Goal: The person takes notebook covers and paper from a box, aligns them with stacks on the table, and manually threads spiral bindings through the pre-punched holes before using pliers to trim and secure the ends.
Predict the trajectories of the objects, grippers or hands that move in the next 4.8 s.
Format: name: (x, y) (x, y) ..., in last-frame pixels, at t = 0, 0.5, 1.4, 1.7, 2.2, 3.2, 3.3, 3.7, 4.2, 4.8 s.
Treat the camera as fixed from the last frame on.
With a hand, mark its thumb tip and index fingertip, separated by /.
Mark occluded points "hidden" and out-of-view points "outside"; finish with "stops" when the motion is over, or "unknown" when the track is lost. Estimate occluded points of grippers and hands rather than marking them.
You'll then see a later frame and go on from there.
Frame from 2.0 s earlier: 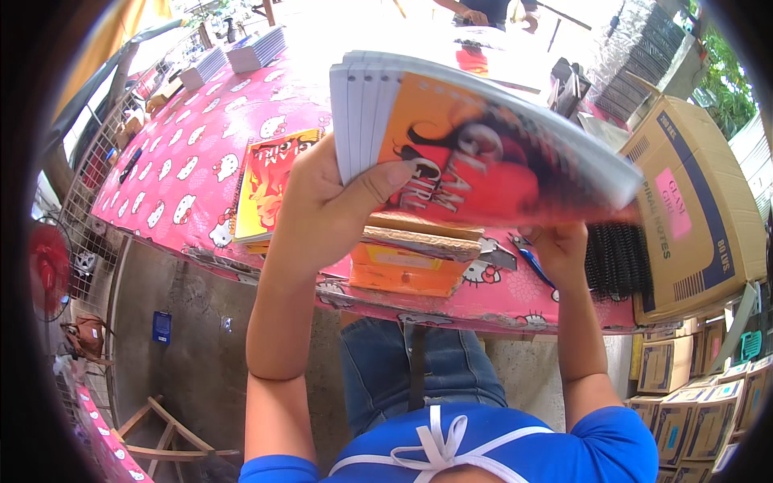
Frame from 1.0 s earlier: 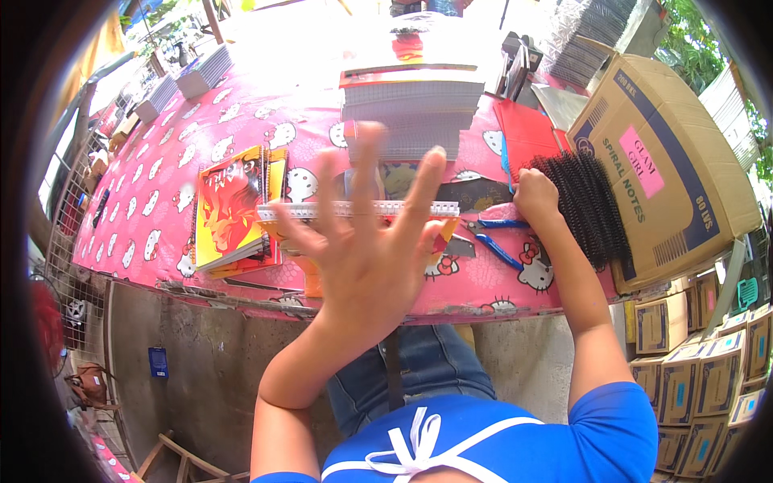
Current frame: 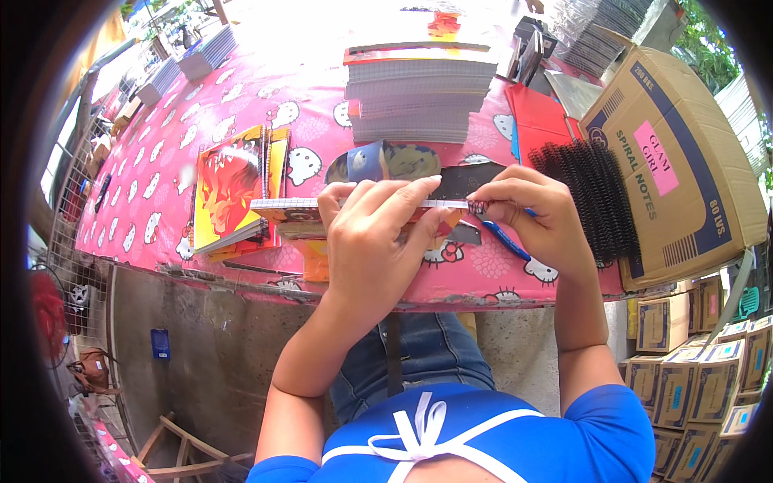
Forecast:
Glam Girl notebook: (356, 213) (361, 216) (348, 217) (347, 228) (350, 215) (375, 207) (376, 202) (375, 207) (371, 206) (189, 212)
black spiral coil: (483, 206) (469, 212) (467, 210) (481, 219) (481, 219) (420, 197) (402, 185) (391, 191) (378, 188) (199, 176)
blue slide sandal: (384, 164) (384, 164) (384, 164) (381, 169) (563, 145) (413, 148) (401, 129) (357, 150) (343, 144) (381, 178)
left hand: (439, 214)/(432, 186) (434, 226)/(415, 209) (441, 225)/(424, 206) (438, 231)/(420, 205) (428, 230)/(401, 210) (349, 206)/(298, 184) (347, 206)/(297, 184) (298, 198)/(275, 175) (272, 202)/(277, 187) (172, 311)/(131, 319)
right hand: (487, 205)/(478, 189) (461, 225)/(468, 203) (465, 226)/(474, 201) (430, 170)/(427, 147) (471, 176)/(467, 147) (409, 174)/(397, 147) (411, 170)/(396, 145) (387, 164)/(369, 136) (393, 156)/(383, 134) (482, 249)/(492, 211)

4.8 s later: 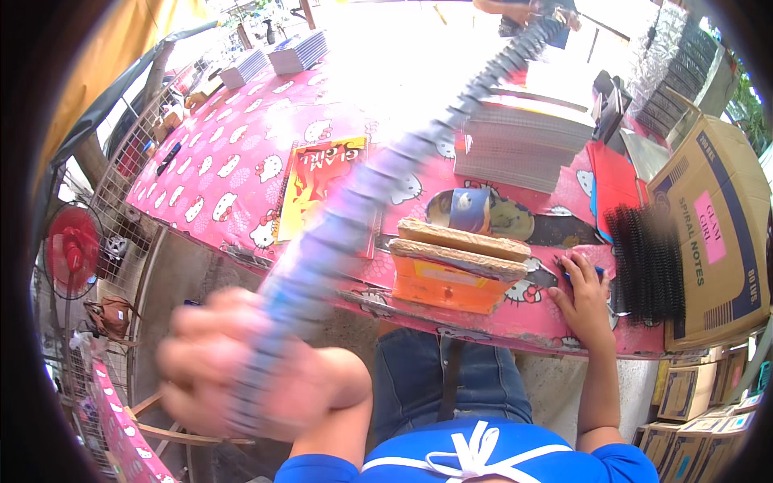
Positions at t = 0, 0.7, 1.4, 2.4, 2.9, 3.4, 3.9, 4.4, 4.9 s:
Glam Girl notebook: (368, 205) (424, 232) (404, 222) (322, 190) stops
black spiral coil: (386, 175) (485, 238) (411, 212) (368, 183) stops
blue-handled pliers: (580, 270) (514, 337) (533, 311) (584, 284) stops
Glam Girl notebook: (531, 87) (531, 87) (531, 87) (529, 97) (542, 197) (466, 245) (458, 241) (447, 248) (474, 231)
left hand: (332, 296)/(270, 293) (463, 304)/(461, 290) (362, 258)/(349, 271) (489, 244)/(463, 208) (463, 215)/(425, 172) (439, 242)/(353, 185) (387, 206)/(362, 177) (387, 207)/(380, 184) (532, 262)/(521, 195)
right hand: (553, 294)/(568, 261) (505, 355)/(516, 311) (533, 320)/(534, 290) (566, 97)/(583, 103) (585, 231)/(598, 213) (509, 293)/(516, 262) (481, 308)/(517, 247) (556, 254)/(568, 225) (609, 230)/(617, 226)

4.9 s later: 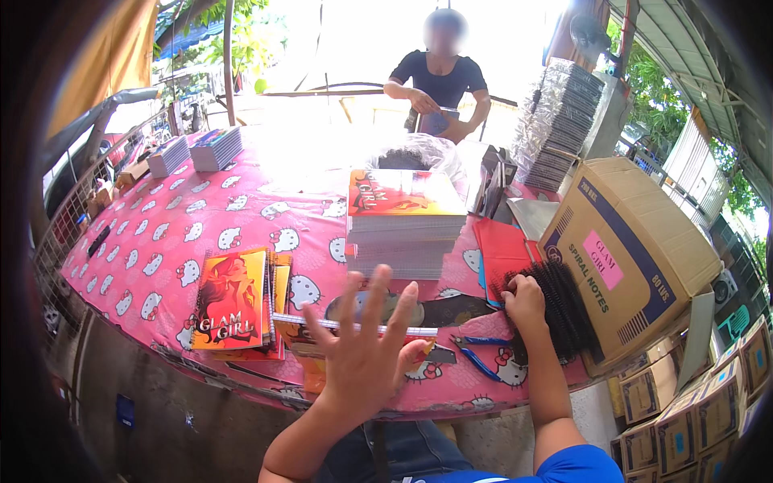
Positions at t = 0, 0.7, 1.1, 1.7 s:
black spiral coil: hidden (458, 338) (437, 342) (431, 338)
left hand: (412, 347)/(387, 295) (422, 346)/(410, 341) (423, 346)/(406, 333) (393, 348)/(386, 335)
right hand: (499, 294)/(506, 289) (439, 339)/(438, 325) (438, 348)/(430, 330) (430, 346)/(435, 332)

